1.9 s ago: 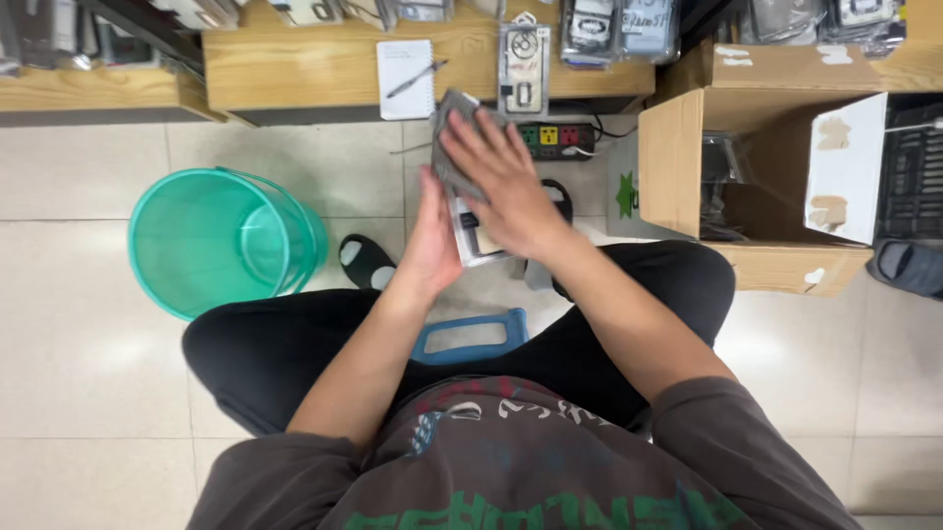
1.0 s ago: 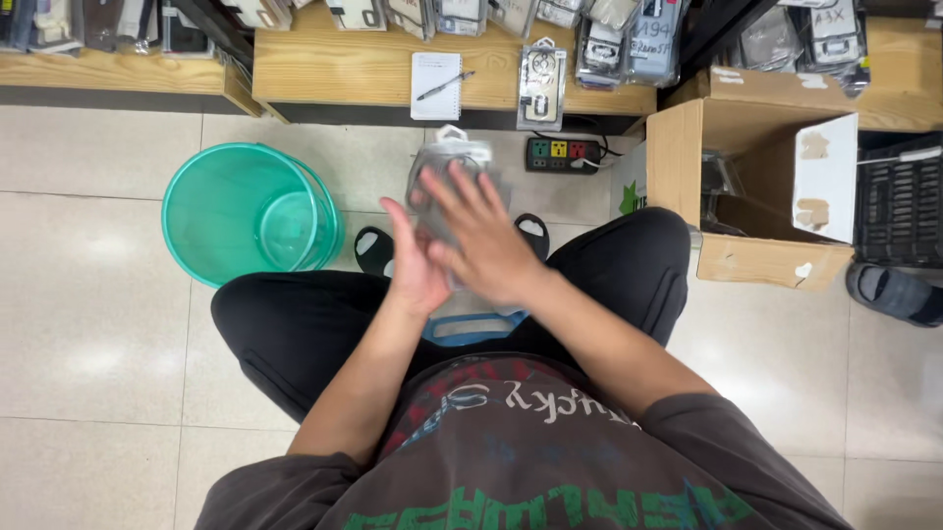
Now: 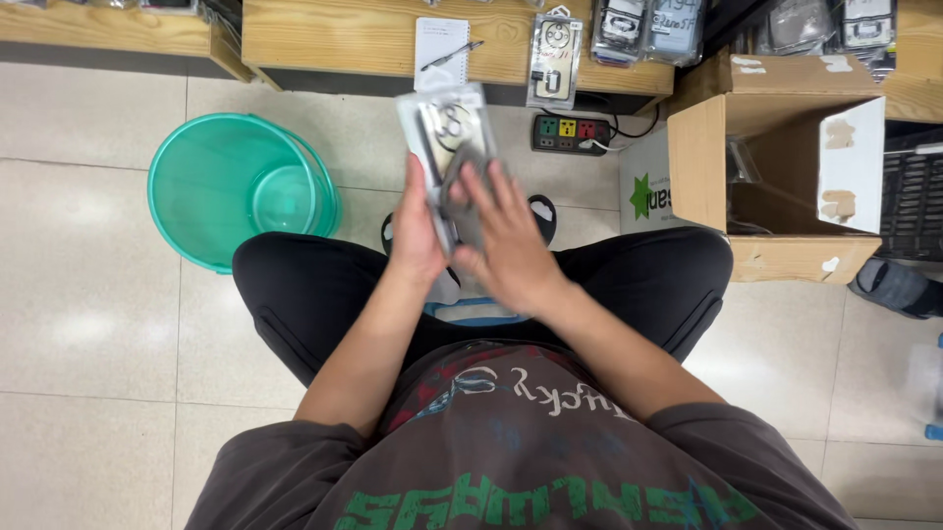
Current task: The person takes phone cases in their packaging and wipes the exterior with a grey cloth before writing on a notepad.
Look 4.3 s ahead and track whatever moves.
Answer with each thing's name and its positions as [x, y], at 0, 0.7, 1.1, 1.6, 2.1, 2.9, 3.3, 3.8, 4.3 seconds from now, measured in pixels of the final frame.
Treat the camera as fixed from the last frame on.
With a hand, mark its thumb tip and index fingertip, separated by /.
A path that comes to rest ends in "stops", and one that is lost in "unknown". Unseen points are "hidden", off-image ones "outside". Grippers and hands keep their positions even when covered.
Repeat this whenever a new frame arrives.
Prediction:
grey cloth: [463, 199] [484, 131] [543, 111] [494, 176] [491, 189] [445, 151] [439, 218] [487, 136] [437, 221]
packaged cream phone case: [446, 159] [483, 222] [496, 215] [438, 175] [450, 175] [431, 200] [444, 171] [467, 208] [423, 183]
left hand: [403, 150]/[441, 134] [476, 204]/[482, 162] [463, 203]/[471, 164] [373, 158]/[381, 135] [452, 174]/[401, 139] [353, 179]/[432, 141] [406, 186]/[468, 163] [441, 182]/[449, 174] [433, 174]/[400, 147]
right hand: [440, 287]/[443, 214] [481, 137]/[484, 119] [600, 63]/[557, 82] [469, 231]/[467, 179] [488, 202]/[480, 152] [433, 248]/[429, 179] [422, 249]/[411, 185] [485, 169]/[491, 120] [429, 256]/[427, 198]

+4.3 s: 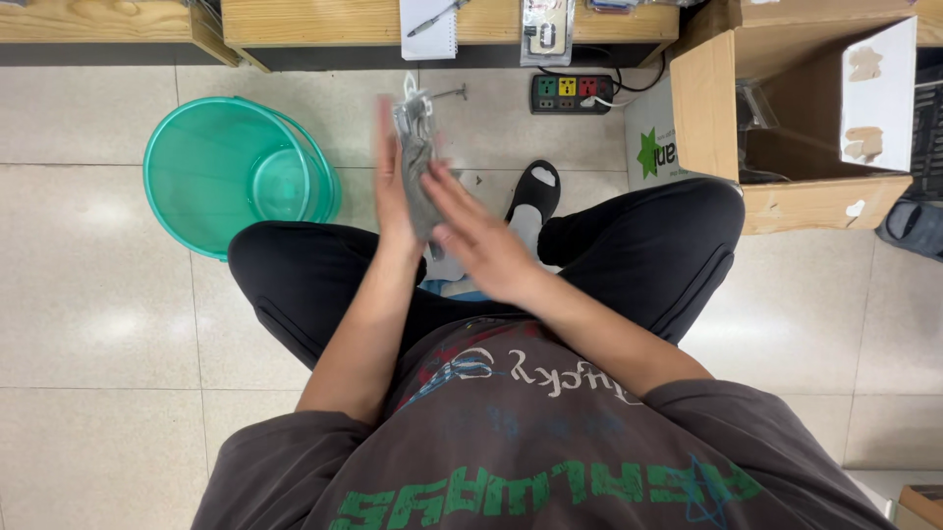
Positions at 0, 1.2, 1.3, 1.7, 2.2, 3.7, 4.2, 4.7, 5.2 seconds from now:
grey cloth: [423, 191] [465, 98] [490, 91] [547, 62] [548, 89] [550, 61] [453, 105] [456, 71] [432, 180]
packaged cream phone case: [413, 155] [464, 187] [470, 188] [379, 93] [367, 47] [361, 23] stops
packaged cream phone case: [547, 25] [547, 25] [547, 25] [547, 25] [547, 25] [509, 82] [465, 89] [452, 129] [404, 94]
left hand: [419, 144]/[383, 118] [449, 172]/[475, 174] [449, 161]/[475, 170] [370, 103]/[351, 104] [355, 50]/[333, 51] [510, 137]/[511, 85] [396, 106]/[435, 72] [381, 147]/[461, 108] [335, 134]/[416, 99]
right hand: [418, 229]/[409, 168] [506, 102]/[488, 99] [542, 79]/[533, 78] [567, 46]/[549, 55] [562, 55]/[550, 63] [612, 22]/outside [475, 199]/[445, 163] [432, 105]/[422, 40] [425, 199]/[409, 139]

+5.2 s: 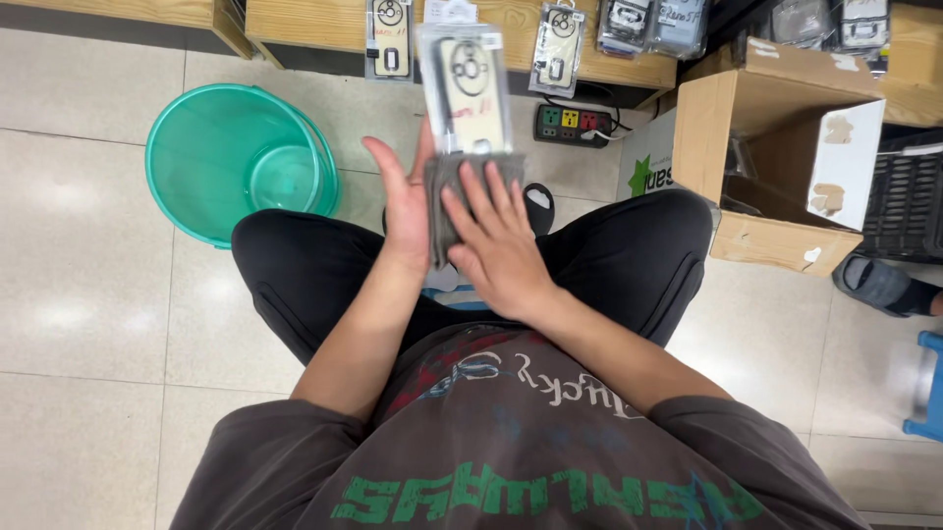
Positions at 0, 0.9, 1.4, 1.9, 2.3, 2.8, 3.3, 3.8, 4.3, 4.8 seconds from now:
grey cloth: [464, 194] [479, 142] [492, 95] [532, 87] [501, 96] [469, 127] [450, 154] [526, 123] [452, 183] [455, 138]
packaged cream phone case: [467, 110] [504, 131] [516, 172] [505, 168] [470, 149] [476, 123] [439, 99] [482, 124] [441, 150] [485, 209]
left hand: [385, 140]/[462, 117] [438, 174]/[508, 143] [511, 199]/[506, 154] [474, 190]/[464, 138] [424, 147]/[401, 110] [423, 162]/[462, 120] [381, 132]/[425, 91] [478, 169]/[471, 126] [438, 125]/[430, 89] [399, 153]/[468, 110]
right hand: [454, 212]/[448, 153] [469, 149]/[482, 84] [494, 115]/[482, 56] [551, 98]/[548, 50] [493, 206]/[485, 152] [509, 111]/[522, 59] [434, 247]/[429, 185] [531, 124]/[533, 79] [461, 222]/[479, 165] [449, 167]/[451, 105]

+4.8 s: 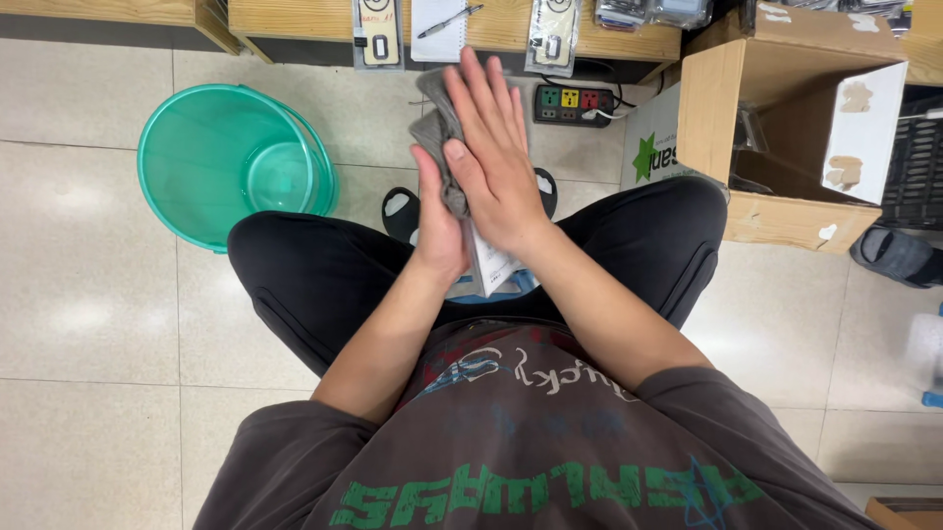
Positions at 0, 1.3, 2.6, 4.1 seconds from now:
grey cloth: [445, 130] [435, 191] [478, 185] [457, 160]
packaged cream phone case: [479, 203] [414, 139] [441, 139] [416, 127]
left hand: [388, 147]/[459, 98] [337, 127]/[406, 70] [420, 136]/[411, 108] [430, 146]/[442, 146]
right hand: [439, 160]/[439, 95] [435, 223]/[427, 168] [458, 218]/[466, 160] [500, 164]/[503, 154]

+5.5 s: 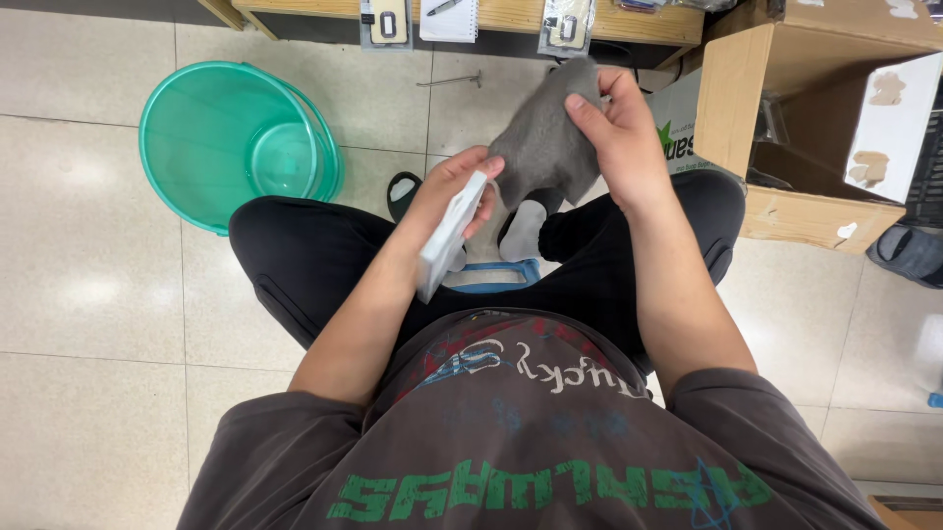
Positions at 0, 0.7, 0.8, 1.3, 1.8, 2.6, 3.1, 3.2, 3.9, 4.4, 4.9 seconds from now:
grey cloth: [548, 135] [482, 175] [488, 178] [548, 146] [464, 150] [505, 155] [512, 132] [506, 145] [502, 135] [506, 150] [540, 138]
packaged cream phone case: [451, 236] [421, 236] [418, 236] [452, 217] [476, 211] [483, 211] [466, 139] [459, 119] [384, 41] [382, 17] [376, 1]
left hand: [501, 164]/[487, 181] [452, 166]/[451, 171] [447, 162]/[451, 168] [424, 160]/[446, 174] [397, 148]/[479, 132] [474, 169]/[482, 162] [446, 101]/[443, 95] [431, 86]/[430, 80] [370, 37]/[353, 36] [361, 22]/[351, 19] [543, 47]/[522, 76]
right hand: [575, 98]/[580, 89] [517, 186]/[515, 168] [515, 185]/[517, 182] [568, 149]/[578, 113] [474, 225]/[451, 196] [505, 136]/[493, 110] [502, 133]/[508, 121] [496, 138]/[497, 121] [499, 108]/[516, 118] [513, 130]/[510, 134] [539, 132]/[547, 107]

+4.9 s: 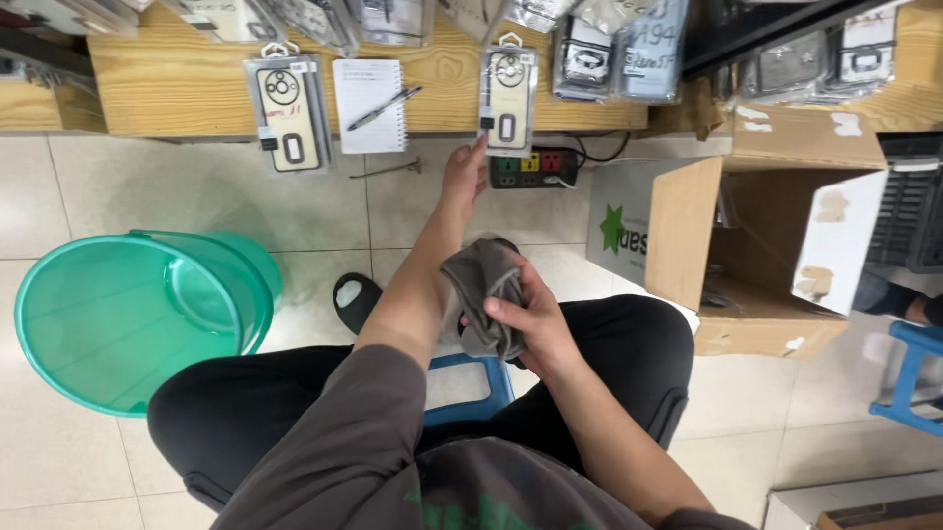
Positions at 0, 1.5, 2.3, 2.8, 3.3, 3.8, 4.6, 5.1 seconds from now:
grey cloth: [485, 297] [599, 382] [425, 377] [405, 445] [409, 331] [368, 407] [410, 359] [399, 325]
packaged cream phone case: [508, 100] [484, 438] [447, 385] [386, 407] [400, 416] [376, 357] [374, 342] [388, 346]
left hand: [482, 132]/[464, 148] [438, 471]/[517, 441] [382, 397]/[468, 350] [267, 444]/[434, 391] [342, 426]/[424, 400] [283, 385]/[387, 338] [354, 357]/[374, 315] [341, 355]/[369, 315]
right hand: [483, 303]/[491, 250] [625, 400]/[641, 356] [449, 396]/[409, 377] [437, 460]/[378, 459] [453, 344]/[397, 327] [379, 434]/[325, 417] [408, 363]/[405, 316] [400, 335]/[378, 292]

